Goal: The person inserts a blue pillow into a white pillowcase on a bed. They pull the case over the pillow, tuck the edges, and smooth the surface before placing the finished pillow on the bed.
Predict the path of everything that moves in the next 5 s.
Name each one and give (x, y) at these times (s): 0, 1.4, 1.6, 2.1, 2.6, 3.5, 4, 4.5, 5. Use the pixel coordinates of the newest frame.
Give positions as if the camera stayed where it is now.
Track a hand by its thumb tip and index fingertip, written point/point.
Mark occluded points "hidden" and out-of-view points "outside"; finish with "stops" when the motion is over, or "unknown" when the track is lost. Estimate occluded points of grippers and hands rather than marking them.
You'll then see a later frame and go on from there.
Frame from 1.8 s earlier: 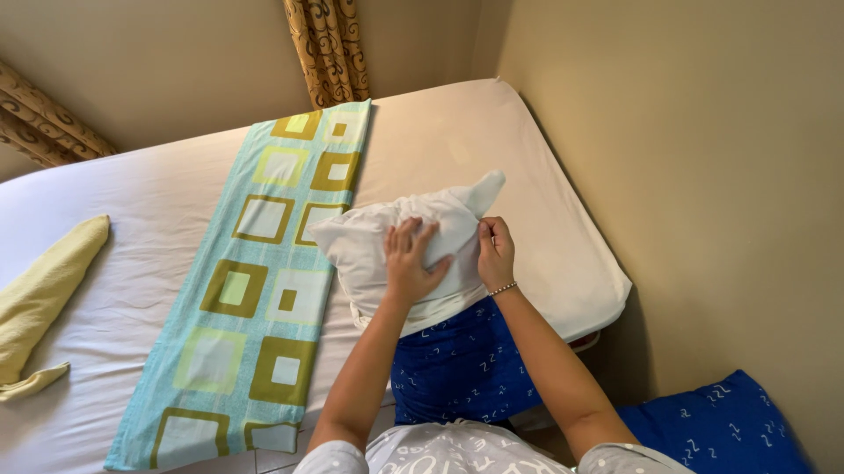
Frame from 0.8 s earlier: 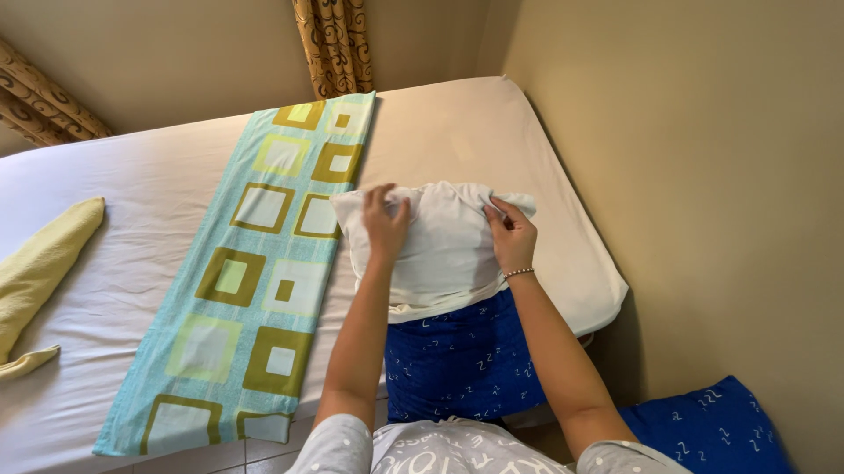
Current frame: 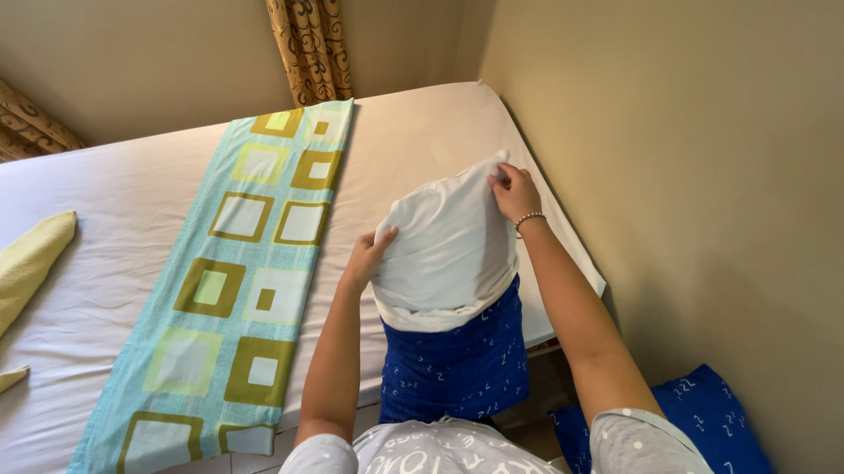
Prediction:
blue pillow with zzz print: (451, 349) (459, 364) (469, 368) (487, 374) (504, 367) (496, 362) stops
white pillowcase: (446, 250) (419, 283) (425, 286) (450, 295) (462, 290) (459, 286) (451, 283) stops
left hand: (395, 231)/(399, 237) (452, 218)/(446, 206) (455, 209)/(442, 206) (480, 240)/(463, 212) (484, 225)/(487, 213) (481, 228)/(479, 228) (476, 221)/(471, 223) (481, 234)/(466, 223) (478, 231)/(475, 228)
right hand: (489, 178)/(498, 167) (450, 220)/(446, 209) (455, 225)/(447, 211) (494, 234)/(490, 225) (506, 235)/(508, 227) (510, 230)/(516, 227) (496, 237)/(500, 236) (499, 234)/(502, 232) (487, 221)/(501, 221)

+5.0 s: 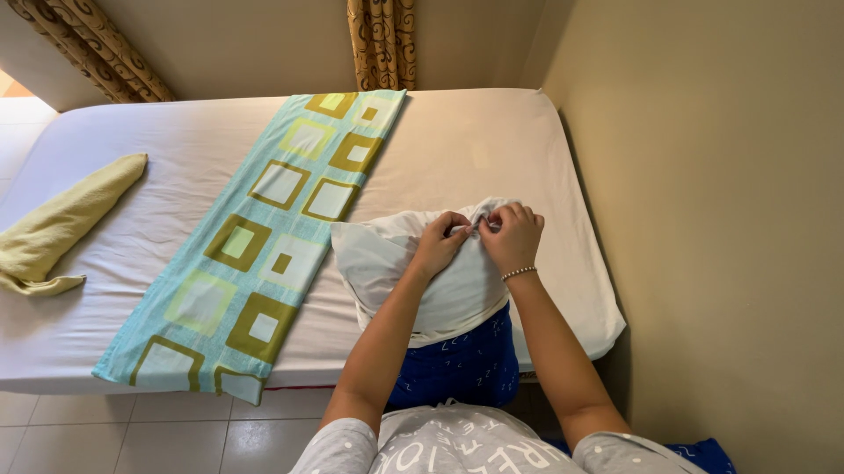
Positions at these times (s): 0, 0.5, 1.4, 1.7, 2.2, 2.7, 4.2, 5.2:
blue pillow with zzz print: (455, 357) (449, 355) (446, 348) (441, 339) (444, 348) (431, 301) (446, 311) (431, 285)
white pillowcase: (430, 276) (424, 275) (422, 271) (431, 249) (432, 256) (412, 210) (414, 225) (414, 189)
left hand: (470, 228)/(468, 224) (453, 219)/(458, 217) (439, 231)/(445, 217) (363, 215)/(334, 218) (312, 207)/(319, 213) (408, 283)/(409, 249) (428, 299)/(419, 294) (431, 252)/(426, 213)
right hand: (479, 218)/(492, 222) (462, 226)/(463, 223) (472, 230)/(480, 222) (481, 222)/(497, 212) (490, 197)/(513, 197) (442, 288)/(442, 272) (480, 276)/(482, 287) (385, 329)/(379, 303)

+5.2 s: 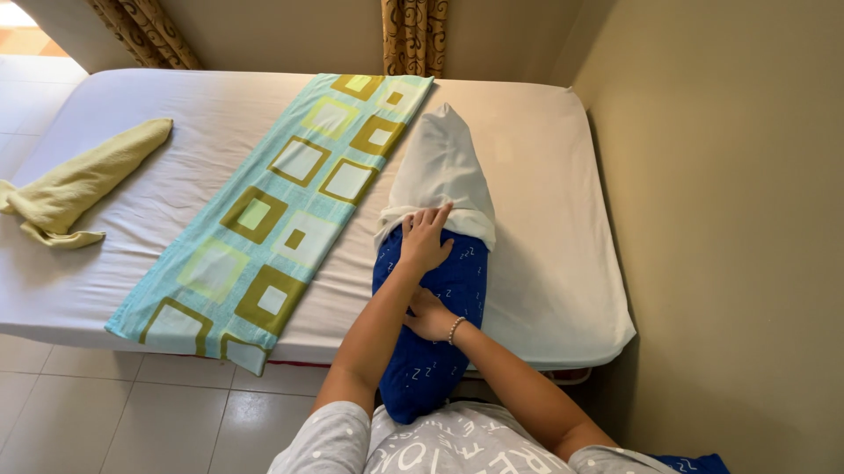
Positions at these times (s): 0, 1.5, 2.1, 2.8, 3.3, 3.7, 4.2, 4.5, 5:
blue pillow with zzz print: (448, 276) (466, 324) (464, 318) (460, 329) (449, 323) (448, 330) (447, 325) (425, 311) (437, 338)
white pillowcase: (439, 178) (495, 227) (485, 218) (477, 201) (439, 212) (435, 212) (442, 227) (413, 222) (418, 229)
left hand: (451, 243)/(449, 204) (497, 275)/(488, 240) (481, 280)/(479, 263) (484, 280)/(494, 262) (445, 280)/(457, 258) (452, 290)/(457, 277) (412, 294)/(424, 271) (394, 293)/(394, 278) (433, 306)/(425, 301)
right hand: (399, 316)/(394, 290) (455, 167)/(463, 169) (523, 176)/(527, 164) (516, 110)/(516, 116) (441, 168)/(459, 160) (443, 159)/(452, 152) (428, 177)/(438, 168) (432, 269)/(438, 250) (450, 280)/(451, 265)

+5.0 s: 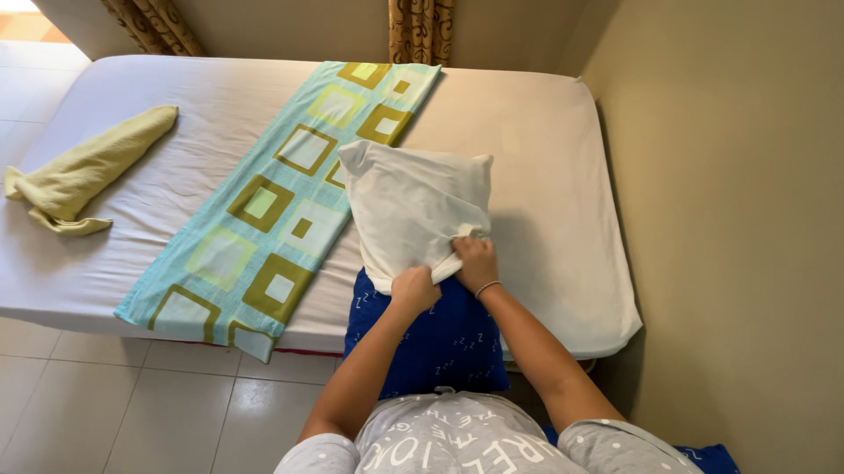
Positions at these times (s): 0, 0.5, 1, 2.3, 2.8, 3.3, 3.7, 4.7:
blue pillow with zzz print: (438, 319) (422, 304) (423, 312) (457, 271) (474, 294) (466, 313) (451, 301) (381, 262)
white pillowcase: (419, 211) (414, 205) (412, 221) (466, 174) (474, 184) (465, 197) (461, 188) (416, 178)
left hand: (434, 287)/(426, 282) (400, 273)/(401, 259) (386, 299)/(390, 288) (420, 251)/(416, 233) (502, 253)/(496, 233) (480, 284)/(489, 270) (436, 288)/(441, 273) (441, 241)/(434, 218)
right hand: (451, 262)/(452, 247) (437, 251)/(432, 232) (445, 270)/(439, 247) (482, 207)/(487, 203) (487, 196)/(491, 194) (485, 175)/(495, 172) (471, 132)/(479, 129) (460, 264)/(462, 256)

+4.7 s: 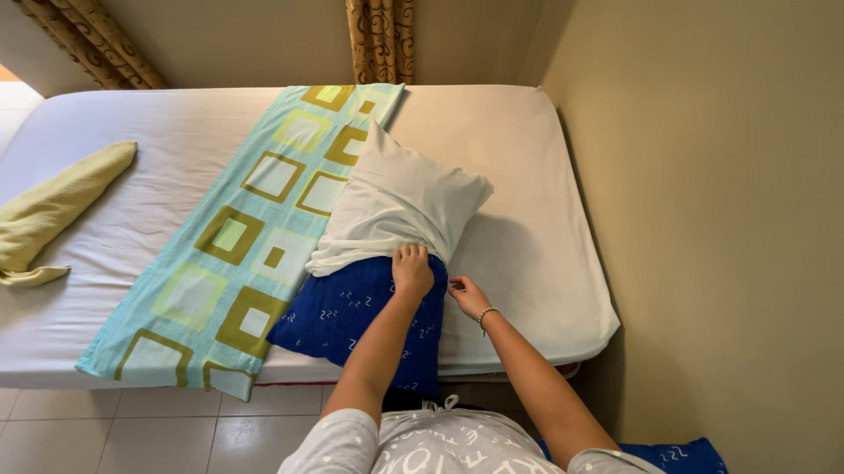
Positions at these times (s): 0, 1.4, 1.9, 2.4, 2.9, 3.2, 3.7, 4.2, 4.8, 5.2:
blue pillow with zzz print: (367, 292) (436, 337) (440, 330) (435, 354) (438, 347) (428, 348) (426, 339) (424, 345) stops
white pillowcase: (398, 204) (440, 219) (439, 219) (432, 228) (418, 230) (428, 213) (406, 230) (401, 233) (408, 243) (403, 245)
left hand: (428, 267)/(419, 244) (406, 276)/(391, 262) (415, 295)/(412, 288) (429, 306)/(433, 289) (433, 307)/(442, 285) (402, 289)/(401, 260) (399, 299)/(401, 278) (403, 312)/(396, 283) (404, 327)/(400, 311) (399, 320)/(389, 293)
right hand: (448, 288)/(450, 279) (412, 281)/(409, 277) (448, 292)/(459, 270) (440, 297)/(445, 289) (458, 286)/(461, 284) (433, 273)/(444, 281) (411, 298)/(417, 281) (425, 311)/(426, 297) (445, 306)/(453, 302) (449, 312)/(457, 309)

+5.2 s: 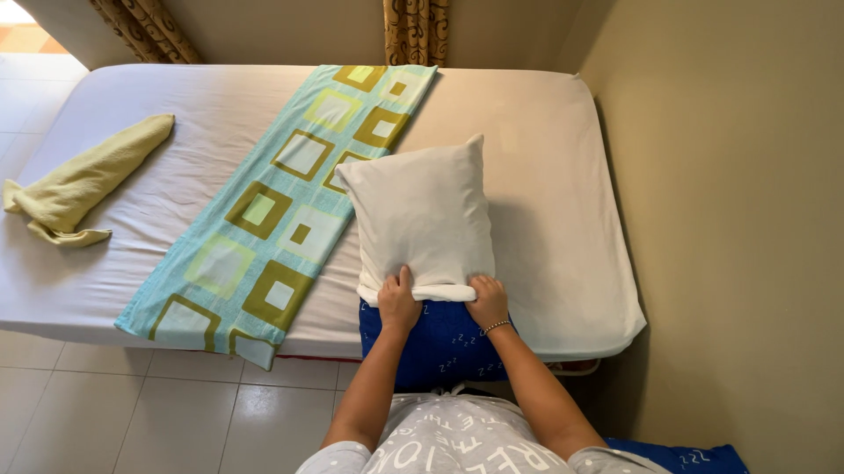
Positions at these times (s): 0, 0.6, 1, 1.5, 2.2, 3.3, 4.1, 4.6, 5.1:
blue pillow with zzz print: (438, 324) (444, 313) (458, 309) (459, 295) (446, 322) (450, 328) (434, 293) (450, 297) (456, 309)
white pillowcase: (422, 221) (413, 217) (469, 185) (448, 175) (428, 179) (436, 206) (419, 201) (427, 199) (438, 205)
left hand: (415, 295)/(406, 268) (424, 297)/(408, 269) (430, 273)/(419, 246) (439, 266)/(430, 251) (430, 241)/(427, 226) (456, 256)/(446, 248) (409, 261)/(408, 249) (427, 269)/(433, 251) (441, 287)/(440, 282)
right hand: (464, 290)/(472, 288) (483, 268)/(480, 263) (466, 245)/(476, 229) (459, 254)/(450, 244) (433, 268)/(437, 264) (453, 263)/(458, 259) (474, 236)/(466, 249) (460, 257)/(463, 248) (484, 273)/(486, 265)

